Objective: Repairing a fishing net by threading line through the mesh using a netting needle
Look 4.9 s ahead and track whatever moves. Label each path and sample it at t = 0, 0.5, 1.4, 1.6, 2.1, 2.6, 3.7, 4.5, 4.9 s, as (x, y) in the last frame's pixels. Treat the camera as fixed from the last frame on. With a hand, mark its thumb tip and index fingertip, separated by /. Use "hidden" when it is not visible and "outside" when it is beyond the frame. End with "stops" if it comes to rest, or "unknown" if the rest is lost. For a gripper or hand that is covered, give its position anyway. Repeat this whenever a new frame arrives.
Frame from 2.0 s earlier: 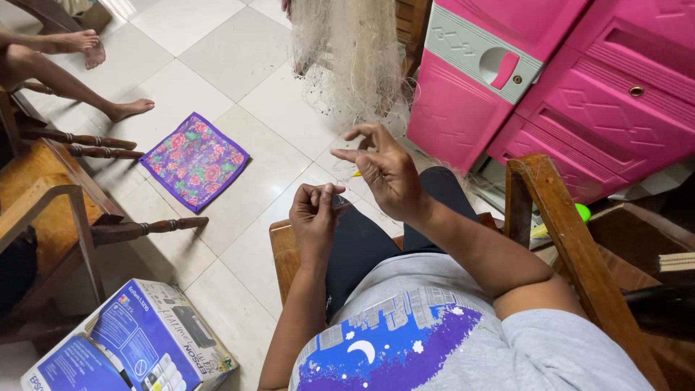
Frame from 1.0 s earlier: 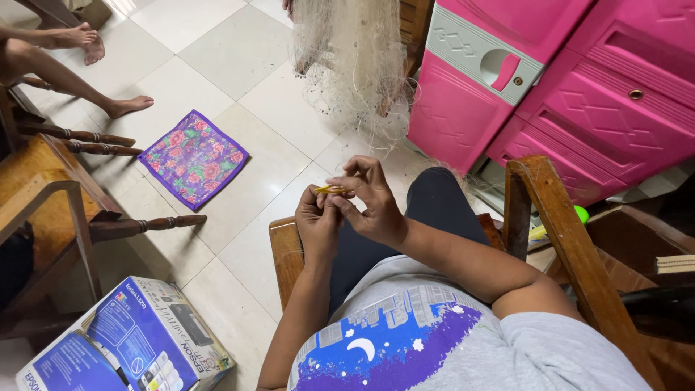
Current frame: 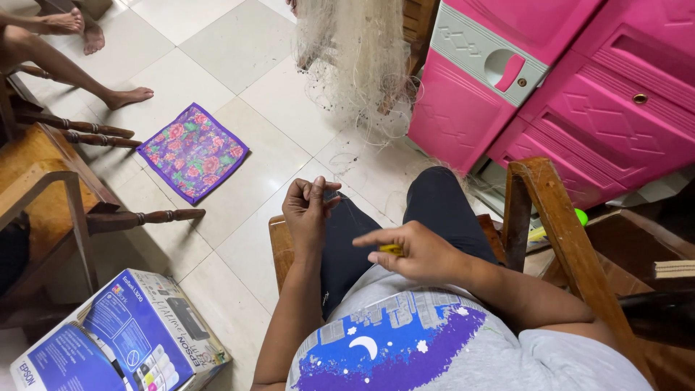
yellow netting needle: (392, 249) (392, 246) (424, 173) (426, 181) (426, 213) (426, 222) (402, 136) (402, 140) (376, 134)
translucent white fishing net: (354, 63) (352, 64) (353, 40) (350, 45) (349, 40) (344, 30) (361, 23) (359, 27) (356, 20)
left hand: (318, 177)/(310, 198) (322, 177)/(311, 199) (302, 191)/(302, 193) (297, 188)/(299, 196) (299, 196)/(280, 199) (270, 216)/(269, 142) (341, 169)/(374, 116) (355, 182)/(377, 118) (343, 182)/(370, 113)
right hand: (373, 259)/(358, 246) (372, 259)/(372, 256) (407, 168)/(390, 156) (411, 178)/(394, 175) (405, 211)/(394, 211) (401, 219)/(390, 221) (412, 138)/(402, 133) (407, 144)/(402, 139) (375, 139)/(369, 124)

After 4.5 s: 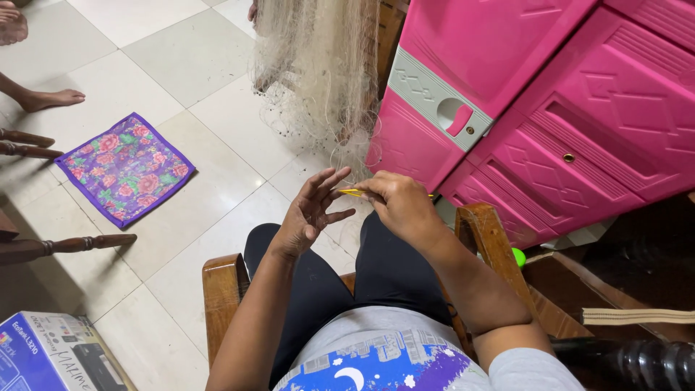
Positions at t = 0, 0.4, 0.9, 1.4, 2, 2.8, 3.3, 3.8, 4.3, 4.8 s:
yellow netting needle: (358, 192) (332, 188) (297, 136) (252, 188) (342, 209) (339, 214) (318, 190) (348, 202) (303, 204) (352, 144)
translucent white fishing net: (317, 78) (314, 72) (313, 63) (322, 65) (324, 79) (322, 79) (322, 79) (321, 80) (321, 77) (321, 71)
left hand: (306, 242)/(333, 168) (292, 243)/(326, 162) (298, 233)/(325, 172) (311, 232)/(319, 198) (305, 234)/(295, 204) (309, 239)/(299, 207) (317, 234)/(311, 197) (298, 231)/(312, 186) (300, 218)/(308, 172) (259, 208)/(304, 198)
right hand: (363, 196)/(358, 191) (330, 192)/(324, 177) (298, 132)/(305, 137) (257, 191)/(250, 187) (341, 208)/(339, 203) (334, 209)/(334, 202) (310, 193)/(309, 190) (340, 217)/(349, 214) (293, 215)/(291, 222) (322, 162)/(311, 169)

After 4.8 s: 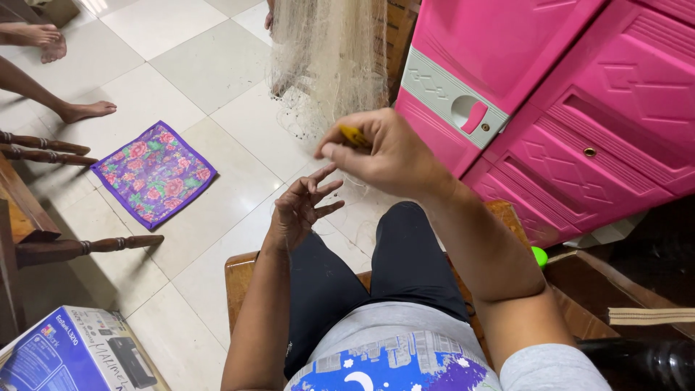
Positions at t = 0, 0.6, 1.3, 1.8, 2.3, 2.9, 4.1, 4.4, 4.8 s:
yellow netting needle: (354, 137) (392, 104) (384, 132) (381, 144) (391, 192) (377, 201) (343, 187) (344, 187) (399, 192)
left hand: (271, 202)/(315, 193) (278, 211)/(322, 197) (307, 232)/(342, 199) (316, 230)/(343, 193) (331, 192)/(333, 188) (334, 199)/(334, 196) (320, 183)/(336, 196) stops
right hand: (326, 155)/(316, 162) (356, 107)/(351, 104) (345, 133)/(336, 131) (346, 147)/(335, 146) (356, 203)/(345, 199) (345, 214)/(333, 214) (349, 176)/(352, 169) (347, 188)/(339, 187) (407, 187)/(398, 183)

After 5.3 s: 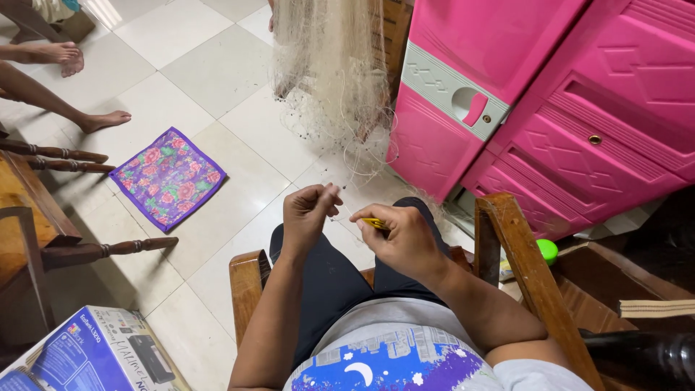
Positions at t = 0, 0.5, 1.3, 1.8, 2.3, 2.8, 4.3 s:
yellow netting needle: (375, 223) (431, 202) (356, 267) (357, 186) (327, 191) (318, 195) (378, 158)
translucent white fishing net: (331, 80) (331, 76) (328, 77) (328, 77) (319, 78) (317, 79) (312, 85)
left hand: (338, 187)/(341, 202) (319, 182)/(323, 190) (328, 198)/(327, 199) (303, 196)/(306, 200) (305, 195)/(307, 198) (313, 198)/(315, 198) (311, 203)/(297, 179)
right hand: (360, 223)/(353, 222) (421, 200)/(403, 210) (361, 269)/(336, 252) (356, 191)/(338, 173) (333, 190)/(326, 187) (321, 195)/(317, 188) (350, 161)/(347, 165)

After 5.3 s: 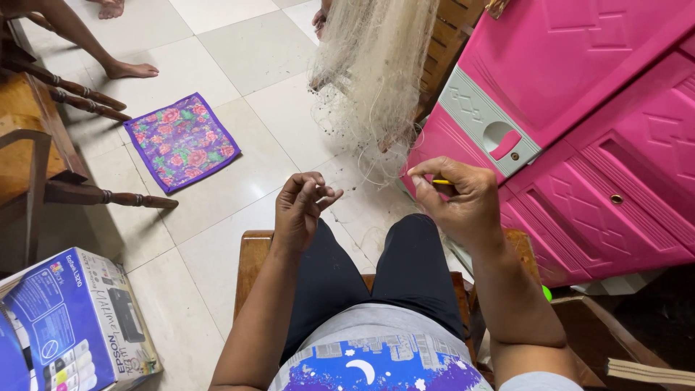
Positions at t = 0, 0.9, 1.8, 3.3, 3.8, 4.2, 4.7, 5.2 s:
yellow netting needle: (442, 181) (435, 196) (435, 202) (451, 191) (448, 188) (442, 191) (432, 181) (353, 189)
left hand: (313, 181)/(316, 183) (296, 178)/(310, 171) (318, 174)/(314, 172) (318, 204)/(318, 200) (295, 166)/(294, 165) (291, 167)/(293, 171) (286, 176)/(291, 185) (322, 187)/(320, 197)
right hand: (417, 180)/(412, 178) (408, 187)/(403, 189) (413, 194)/(406, 195) (425, 183)/(422, 182) (427, 183)/(422, 182) (423, 183)/(417, 184) (415, 176)/(409, 174) (337, 203)/(333, 189)

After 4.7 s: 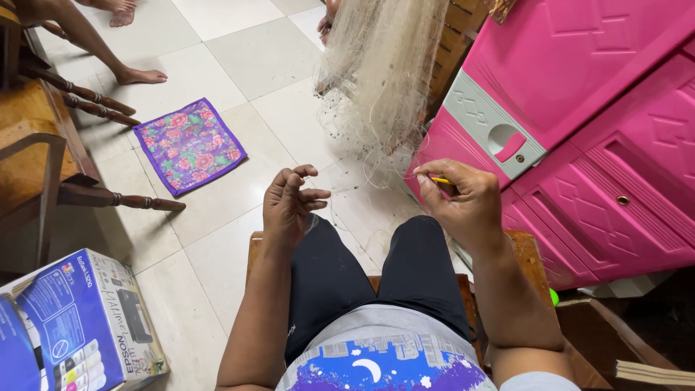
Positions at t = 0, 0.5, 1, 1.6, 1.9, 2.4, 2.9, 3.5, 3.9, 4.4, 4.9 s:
yellow netting needle: (440, 180) (361, 190) (372, 189) (388, 172) (353, 152) (357, 146) (355, 161) (348, 185) (348, 200) (417, 91) (415, 74)
translucent white fishing net: (378, 80) (380, 85) (380, 84) (383, 86) (381, 82) (383, 86) (385, 90) (384, 93) (384, 90) (371, 86) (374, 96)
left hand: (295, 176)/(300, 186) (331, 188)/(328, 197) (350, 202)/(350, 186) (333, 187)/(336, 192) (328, 184)/(333, 191) (324, 186)/(327, 194) (326, 188)/(331, 197) (322, 185)/(329, 195) (309, 179)/(319, 190) (308, 193)/(312, 214) (345, 200)/(311, 198)
right hand: (423, 176)/(418, 174) (346, 203)/(342, 189) (348, 198)/(348, 194) (364, 170)/(361, 174) (379, 152)/(355, 150) (354, 160)/(351, 173) (357, 183)/(351, 191) (353, 203)/(343, 206) (341, 204)/(339, 203) (415, 88)/(438, 75) (418, 55)/(428, 48)

